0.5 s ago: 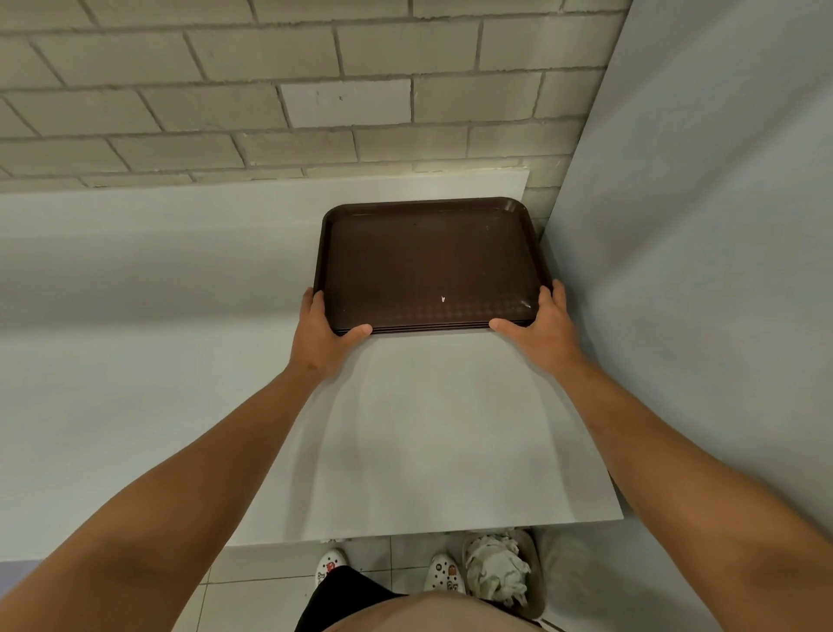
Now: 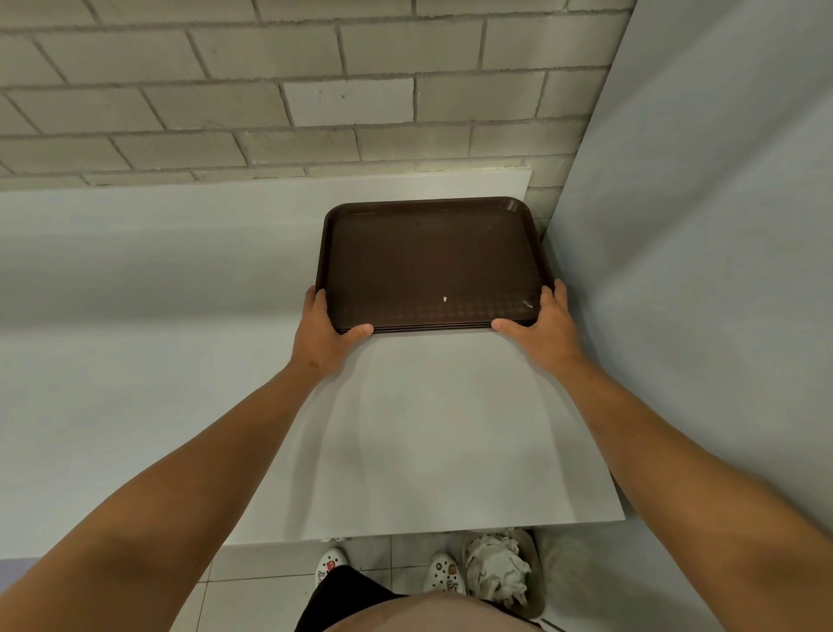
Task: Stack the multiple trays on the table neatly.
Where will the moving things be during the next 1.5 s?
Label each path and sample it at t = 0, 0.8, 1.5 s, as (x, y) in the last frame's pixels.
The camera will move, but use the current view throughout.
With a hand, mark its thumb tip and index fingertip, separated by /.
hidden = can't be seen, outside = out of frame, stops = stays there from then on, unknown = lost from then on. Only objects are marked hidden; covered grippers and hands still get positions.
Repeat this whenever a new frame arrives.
left hand: (372, 324)/(334, 290) (371, 325)/(327, 293) (354, 326)/(328, 301)
right hand: (493, 322)/(546, 287) (492, 323)/(545, 286) (511, 324)/(543, 305)

